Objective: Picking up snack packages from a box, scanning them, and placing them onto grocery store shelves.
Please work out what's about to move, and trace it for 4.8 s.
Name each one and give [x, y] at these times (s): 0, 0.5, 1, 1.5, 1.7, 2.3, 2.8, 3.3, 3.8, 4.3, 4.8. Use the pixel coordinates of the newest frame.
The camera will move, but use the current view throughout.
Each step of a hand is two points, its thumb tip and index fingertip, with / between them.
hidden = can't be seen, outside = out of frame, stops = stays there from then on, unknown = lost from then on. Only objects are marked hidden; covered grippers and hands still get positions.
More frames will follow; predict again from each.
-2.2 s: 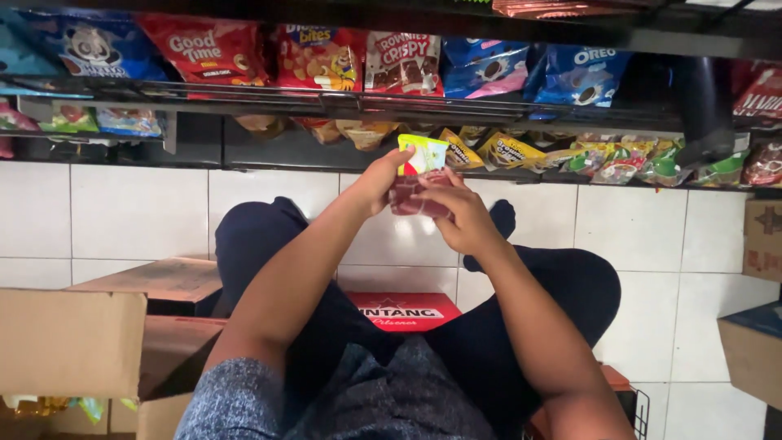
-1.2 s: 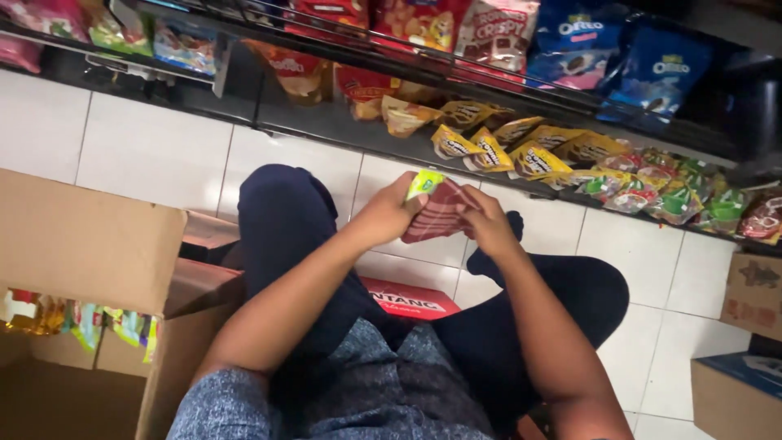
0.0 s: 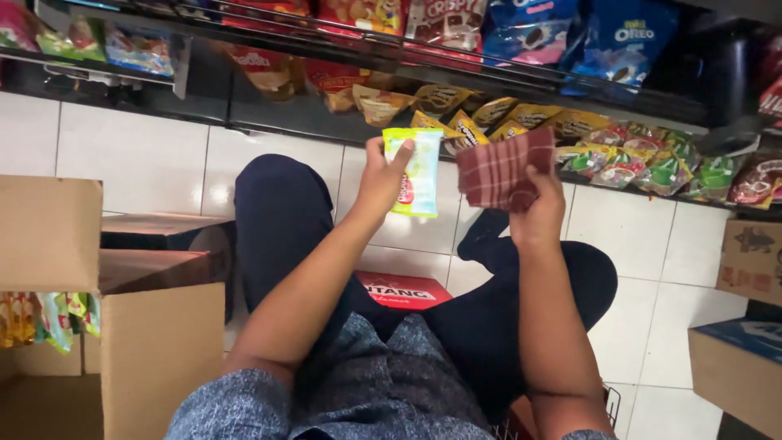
lime green wafer packet: [413, 171] [431, 177] [437, 190] [447, 209] [448, 202] [436, 180] [431, 178] [429, 185] [432, 185] [462, 201] [460, 210]
maroon plaid cloth: [505, 170] [467, 149] [305, 199] [293, 221] stops
black barcode scanner: [731, 95] [731, 95] [731, 95] [731, 95] [758, 98] [504, 218] [480, 200] [480, 205] [483, 198] [508, 175] [499, 176]
left hand: [409, 144]/[402, 146] [405, 148]/[454, 151] [415, 162]/[446, 156] [447, 177]/[453, 180] [454, 177]/[457, 171] [436, 159]/[438, 152] [424, 158]/[433, 154] [424, 155]/[432, 155] [426, 153]/[437, 158] [450, 162]/[468, 163] [462, 182]/[457, 180]
right hand: [529, 173]/[527, 150] [467, 169]/[472, 148] [334, 237]/[296, 199] [730, 119]/[767, 105] [749, 103]/outside [515, 239]/[516, 206] [500, 225]/[491, 189] [501, 229]/[491, 195] [488, 224]/[491, 191] [479, 198]/[490, 186] [476, 202]/[485, 185]

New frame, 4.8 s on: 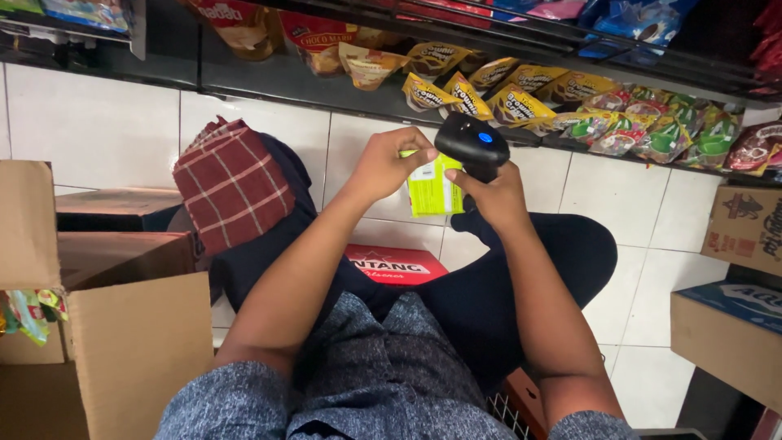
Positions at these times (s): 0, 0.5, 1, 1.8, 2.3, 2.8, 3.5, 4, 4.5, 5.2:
lime green wafer packet: [434, 183] [417, 131] [409, 121] [411, 139] [413, 162] [411, 171] [429, 179] [438, 179] [431, 176] [417, 164]
black barcode scanner: [473, 147] [477, 148] [462, 158] [465, 160] [466, 181] [466, 183] [479, 141] [513, 139] [495, 133] [477, 165]
left hand: [434, 154]/[430, 152] [391, 120]/[386, 124] [383, 122]/[381, 121] [398, 118]/[393, 118] [402, 135]/[402, 134] [405, 142]/[399, 144] [432, 149]/[431, 148] [442, 179]/[441, 151] [434, 178]/[442, 135] [412, 163]/[424, 122]
right hand: [450, 175]/[458, 157] [468, 161]/[462, 153] [459, 170]/[450, 170] [482, 178]/[478, 147] [485, 186]/[473, 165] [477, 188]/[472, 169] [456, 163]/[471, 145] [470, 156]/[491, 140] [470, 150]/[480, 142] [480, 183]/[486, 155]

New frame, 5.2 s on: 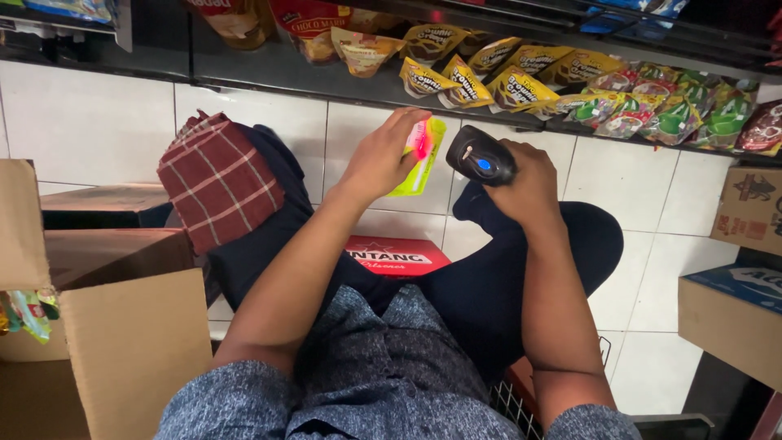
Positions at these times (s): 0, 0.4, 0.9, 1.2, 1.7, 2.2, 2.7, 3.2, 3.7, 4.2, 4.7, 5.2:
lime green wafer packet: [419, 156] [420, 154] [414, 128] [412, 125] [410, 127] [415, 148] [430, 136] [429, 134] [429, 164] [458, 104] hidden hidden
black barcode scanner: [481, 158] [486, 151] [479, 154] [485, 149] [490, 148] [478, 137] outside outside [758, 17] stops
left hand: [414, 156]/[426, 113] [421, 155]/[422, 111] [414, 144]/[410, 94] [412, 143]/[408, 95] [414, 142]/[404, 93] [421, 148]/[405, 99] [426, 120]/[429, 111] [420, 118]/[447, 129] [417, 120]/[445, 158] [422, 125]/[434, 87] unknown
right hand: [484, 176]/[491, 147] [477, 173]/[487, 147] [499, 137]/[463, 158] [512, 128]/[470, 154] [517, 129]/[475, 153] [465, 174]/[471, 154] [743, 84]/[760, 67] outside [442, 163]/[450, 149] [473, 127]/[487, 104] unknown

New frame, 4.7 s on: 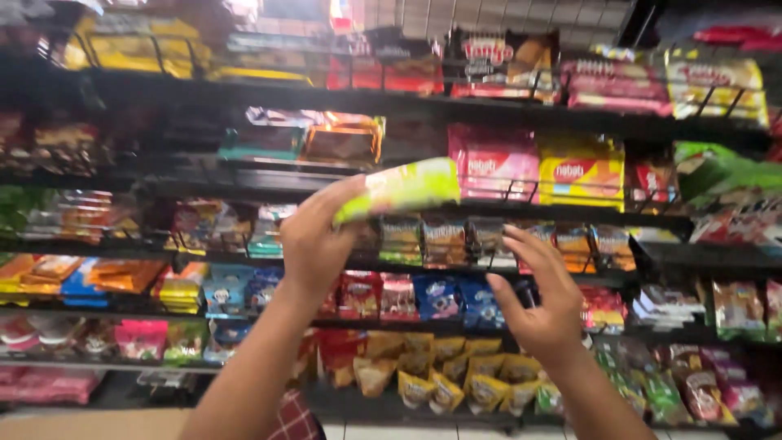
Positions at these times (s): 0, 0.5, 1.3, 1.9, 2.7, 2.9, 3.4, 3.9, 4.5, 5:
lime green wafer packet: [401, 189] [406, 135] [405, 142] [393, 137] [392, 129] [391, 130] [387, 130] [404, 132] [413, 133] [413, 136]
left hand: [360, 212]/[363, 186] [375, 142]/[363, 132] [402, 122]/[388, 80] [345, 141]/[332, 136] [347, 137]/[330, 137] [347, 139]/[330, 136] [347, 139]/[334, 138] [333, 127]/[327, 127] [438, 153]/[405, 151] [438, 161]/[403, 159]
right hand: [489, 277]/[509, 240] [521, 274]/[524, 252] [430, 219]/[427, 188] [390, 154]/[377, 120] [401, 143]/[398, 111] [405, 146]/[400, 122] [400, 151]/[396, 132] [390, 278]/[390, 278] [427, 330]/[426, 330] [440, 328]/[437, 324]

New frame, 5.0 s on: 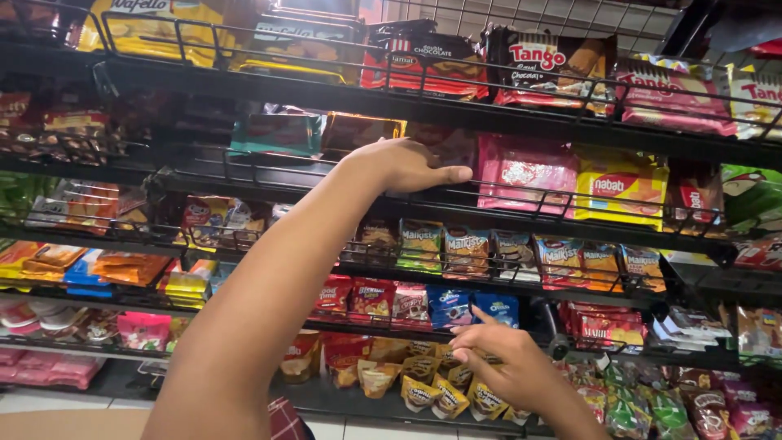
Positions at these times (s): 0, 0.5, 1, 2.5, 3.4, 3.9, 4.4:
maroon plaid cloth: [285, 420] [285, 420] [285, 420] [497, 382] [507, 353] [470, 330] [485, 341]
lime green wafer packet: hidden hidden outside outside [439, 368] [457, 380] [440, 365]
left hand: [469, 178]/[428, 170] [405, 257]/[395, 203] outside outside [427, 352]/[451, 363] [445, 359]/[473, 364] [438, 354]/[420, 348]
right hand: [459, 354]/[456, 349] [435, 359]/[431, 355] [337, 390]/[335, 377] [526, 397]/[527, 387] [543, 353]/[520, 360] [478, 364]/[482, 347] [505, 369]/[501, 362]

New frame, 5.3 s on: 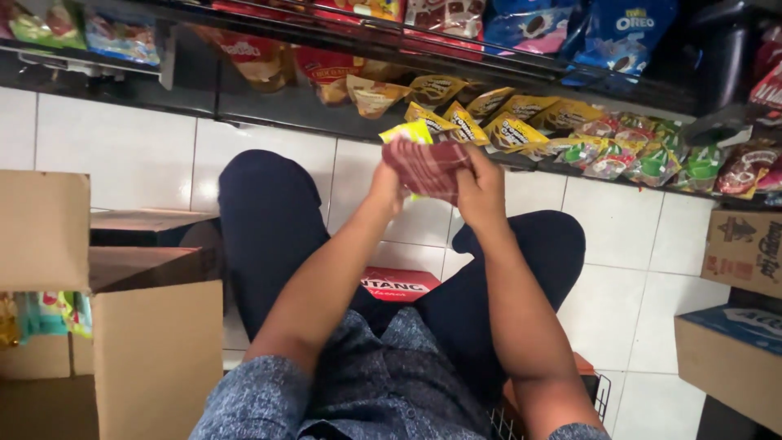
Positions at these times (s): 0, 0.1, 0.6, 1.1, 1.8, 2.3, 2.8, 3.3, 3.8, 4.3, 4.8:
maroon plaid cloth: [426, 167] [408, 149] [283, 211] stops
black barcode scanner: [723, 83] [723, 83] [723, 83] [741, 92] [595, 217] [482, 191] [485, 188] [486, 189] [487, 190] [486, 189] [475, 200]
lime green wafer packet: [407, 137] [423, 192] [429, 178] [439, 165] [431, 148] [427, 144] [436, 156] [437, 158] [441, 175] [441, 171] [439, 186]
left hand: [393, 137]/[413, 144] [409, 154]/[425, 152] [423, 163]/[429, 161] [431, 152]/[435, 146] [428, 149]/[430, 136] [423, 148]/[422, 131] [427, 166]/[422, 138] [423, 172]/[424, 138] [423, 184]/[440, 146] [433, 178]/[431, 144] [442, 164]/[436, 164]
right hand: [462, 168]/[450, 148] [445, 167]/[439, 144] [468, 169]/[459, 169] [706, 105]/[776, 94] [566, 222]/[580, 201] [498, 215]/[499, 180] [499, 207]/[498, 181] [501, 213]/[499, 182] [504, 213]/[501, 183] [503, 213]/[501, 184] [470, 222]/[479, 182]

